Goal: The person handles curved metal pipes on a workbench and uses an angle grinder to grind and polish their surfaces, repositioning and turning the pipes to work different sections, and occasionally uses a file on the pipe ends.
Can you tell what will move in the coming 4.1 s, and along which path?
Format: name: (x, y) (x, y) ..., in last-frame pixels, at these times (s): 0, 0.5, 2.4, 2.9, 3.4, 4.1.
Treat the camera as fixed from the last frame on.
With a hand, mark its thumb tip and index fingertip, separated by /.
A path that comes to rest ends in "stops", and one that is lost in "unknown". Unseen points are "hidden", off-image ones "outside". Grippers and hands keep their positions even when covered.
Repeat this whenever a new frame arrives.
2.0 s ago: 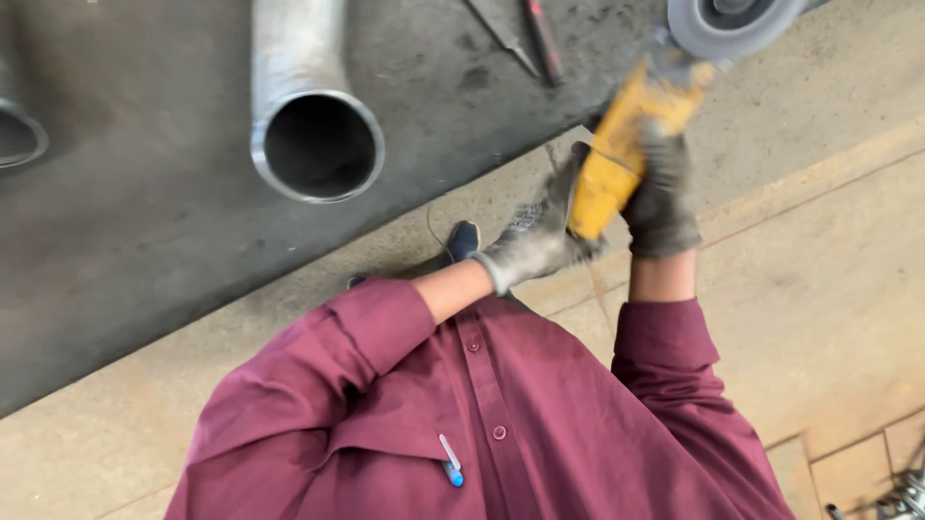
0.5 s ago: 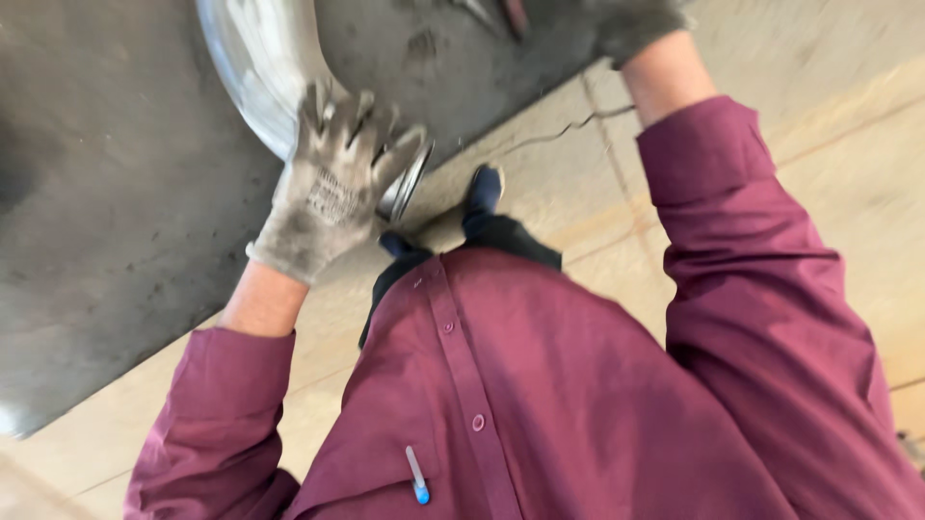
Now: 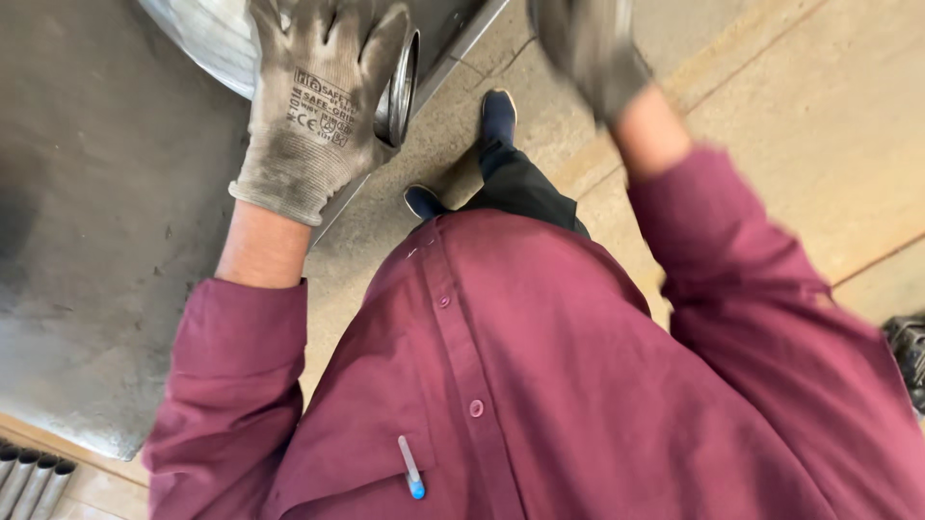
long curved metal pipe: (214, 32) (224, 86) hidden (372, 121) (206, 76) (187, 38)
red-handled deburring tool: hidden hidden (376, 178) (344, 174) (377, 156) hidden
left hand: (367, 104)/(385, 12) (332, 124)/(348, 84) unknown

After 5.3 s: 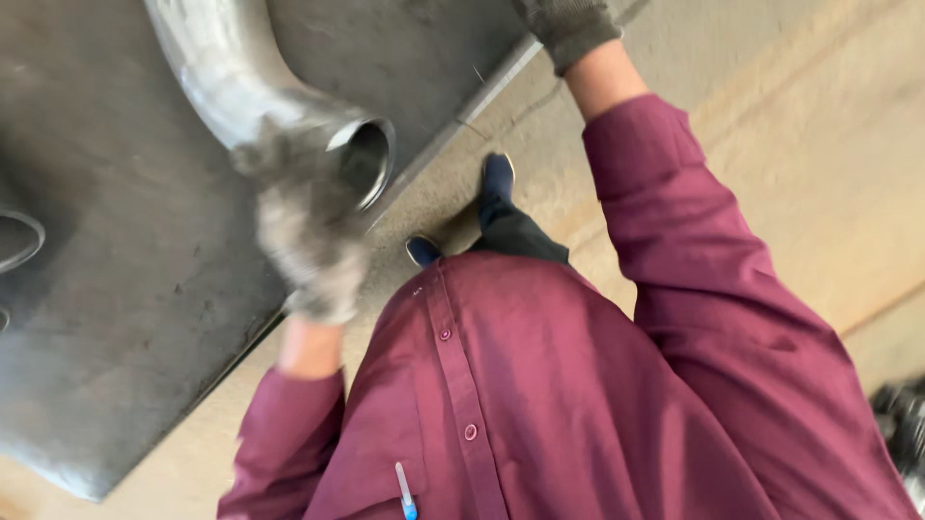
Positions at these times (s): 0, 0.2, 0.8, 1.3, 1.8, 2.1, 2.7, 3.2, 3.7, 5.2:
long curved metal pipe: (231, 65) (150, 84) (178, 69) (175, 85) (259, 54) (255, 18) outside (173, 34) (134, 89) (117, 137)
flat metal file: hidden hidden outside outside outside outside outside outside outside (127, 228)
left hand: (325, 182)/(325, 131) (124, 198)/(74, 158) (328, 197)/(189, 111) (155, 160)/(126, 132) (406, 172)/(359, 112) (354, 78)/(289, 9) (262, 15)/outside (172, 160)/(210, 124) (206, 289)/(16, 239) (238, 263)/(46, 247)

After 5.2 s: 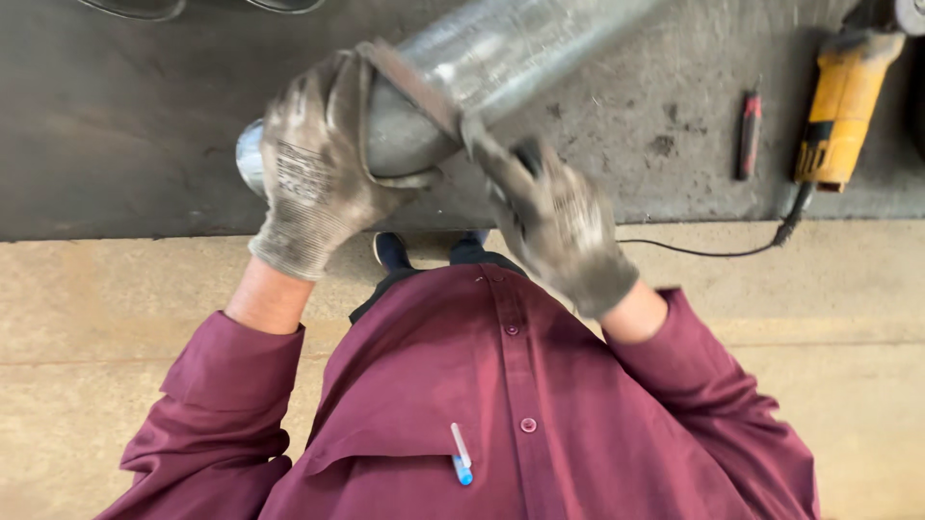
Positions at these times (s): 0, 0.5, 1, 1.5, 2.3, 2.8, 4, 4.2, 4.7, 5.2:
long curved metal pipe: (506, 51) (516, 51) (460, 75) (494, 50) (522, 43) (489, 63) (495, 53) (520, 31) outside (638, 28)
flat metal file: (422, 94) (430, 125) (534, 110) (575, 91) (644, 59) (656, 38) (618, 30) (665, 30) (770, 30) (754, 95)
left hand: (435, 184)/(361, 44) (439, 191)/(368, 53) (415, 184)/(351, 56) (404, 185)/(333, 71) (424, 199)/(358, 90) (411, 202)/(348, 99) (407, 201)/(342, 95) (402, 196)/(333, 87) (394, 171)/(335, 43) (460, 237)/(425, 144)
right hand: (528, 222)/(499, 155) (499, 195)/(471, 142) (544, 165)/(559, 96) (617, 113)/(644, 58) (621, 147)/(636, 76) (607, 125)/(630, 61) (620, 97)/(616, 76) (661, 84)/(665, 39) (708, 85)/(737, 51) outside

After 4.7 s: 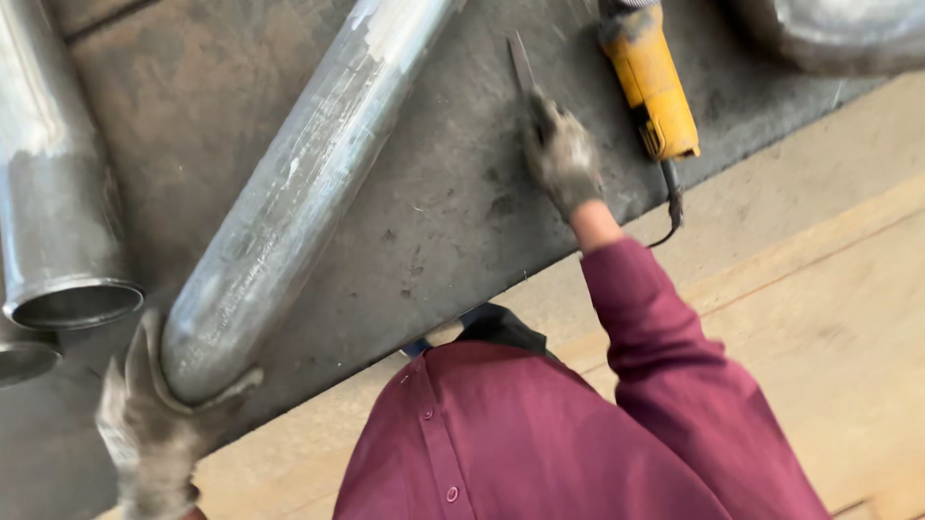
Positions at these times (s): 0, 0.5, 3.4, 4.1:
long curved metal pipe: (332, 130) (390, 158) (346, 315) (323, 297)
flat metal file: (525, 75) (533, 142) stops
left hand: (260, 370)/(153, 319) (331, 400)/(251, 354) outside (79, 344)/(116, 264)
right hand: (525, 127)/(532, 87) (461, 68)/(429, 64) unknown

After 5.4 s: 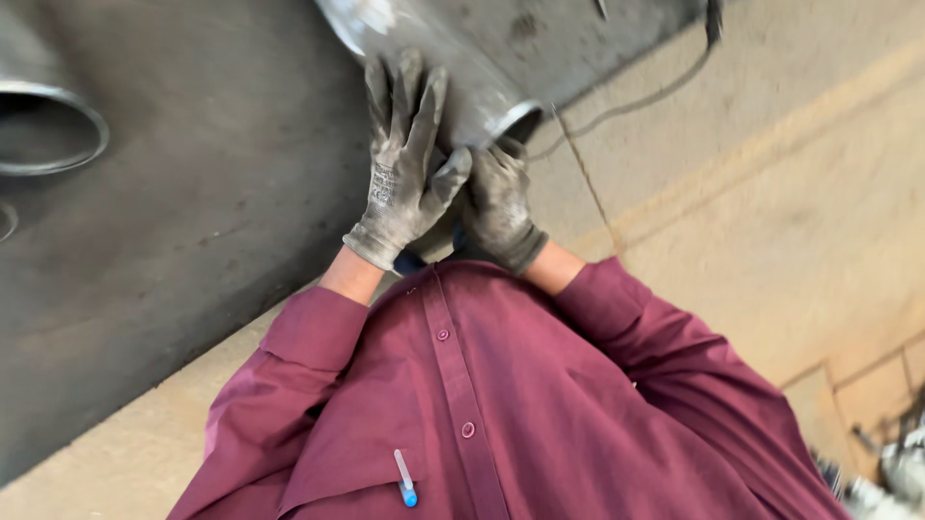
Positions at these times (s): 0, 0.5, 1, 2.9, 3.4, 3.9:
long curved metal pipe: (426, 51) (421, 24) (443, 69) (456, 139) (392, 94) (359, 66)
yellow angle grinder: hidden hidden outside (660, 313) (571, 257) (545, 268)
left hand: (472, 154)/(431, 70) (492, 136)/(496, 91) (461, 173)/(424, 118) (507, 283)/(519, 250) (354, 79)/(334, 56) (337, 61)/(325, 51)
right hand: (452, 182)/(454, 147) (646, 51)/(668, 17) outside (566, 250)/(612, 229) (479, 229)/(529, 184) (450, 264)/(503, 197)

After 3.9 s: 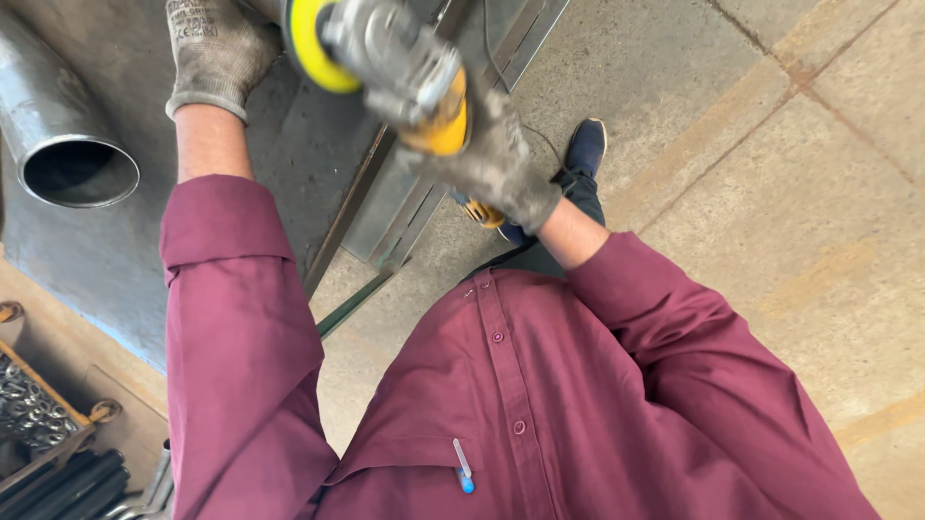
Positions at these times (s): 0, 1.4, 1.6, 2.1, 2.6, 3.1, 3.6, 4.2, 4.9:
long curved metal pipe: (272, 9) (288, 22) (281, 16) (291, 29) (326, 48) (323, 50) (319, 47) (304, 22) (302, 15)
yellow angle grinder: (434, 116) (451, 132) (448, 120) (461, 118) (501, 118) (498, 108) (514, 93) (479, 71) (494, 70)
left hand: (270, 18)/(259, 15) (281, 30)/(267, 17) (276, 29)/(265, 16) (273, 32)/(266, 24) (277, 37)/(266, 36) (267, 38)/(259, 34) (260, 39)/(260, 26) (269, 36)/outside (276, 32)/outside
right hand: (405, 164)/(430, 64) (423, 180)/(447, 74) (426, 170)/(455, 65) (434, 164)/(466, 64) (476, 157)/(517, 71) (476, 146)/(516, 50) (512, 132)/(532, 90) (439, 91)/(485, 31) (451, 113)/(458, 29)

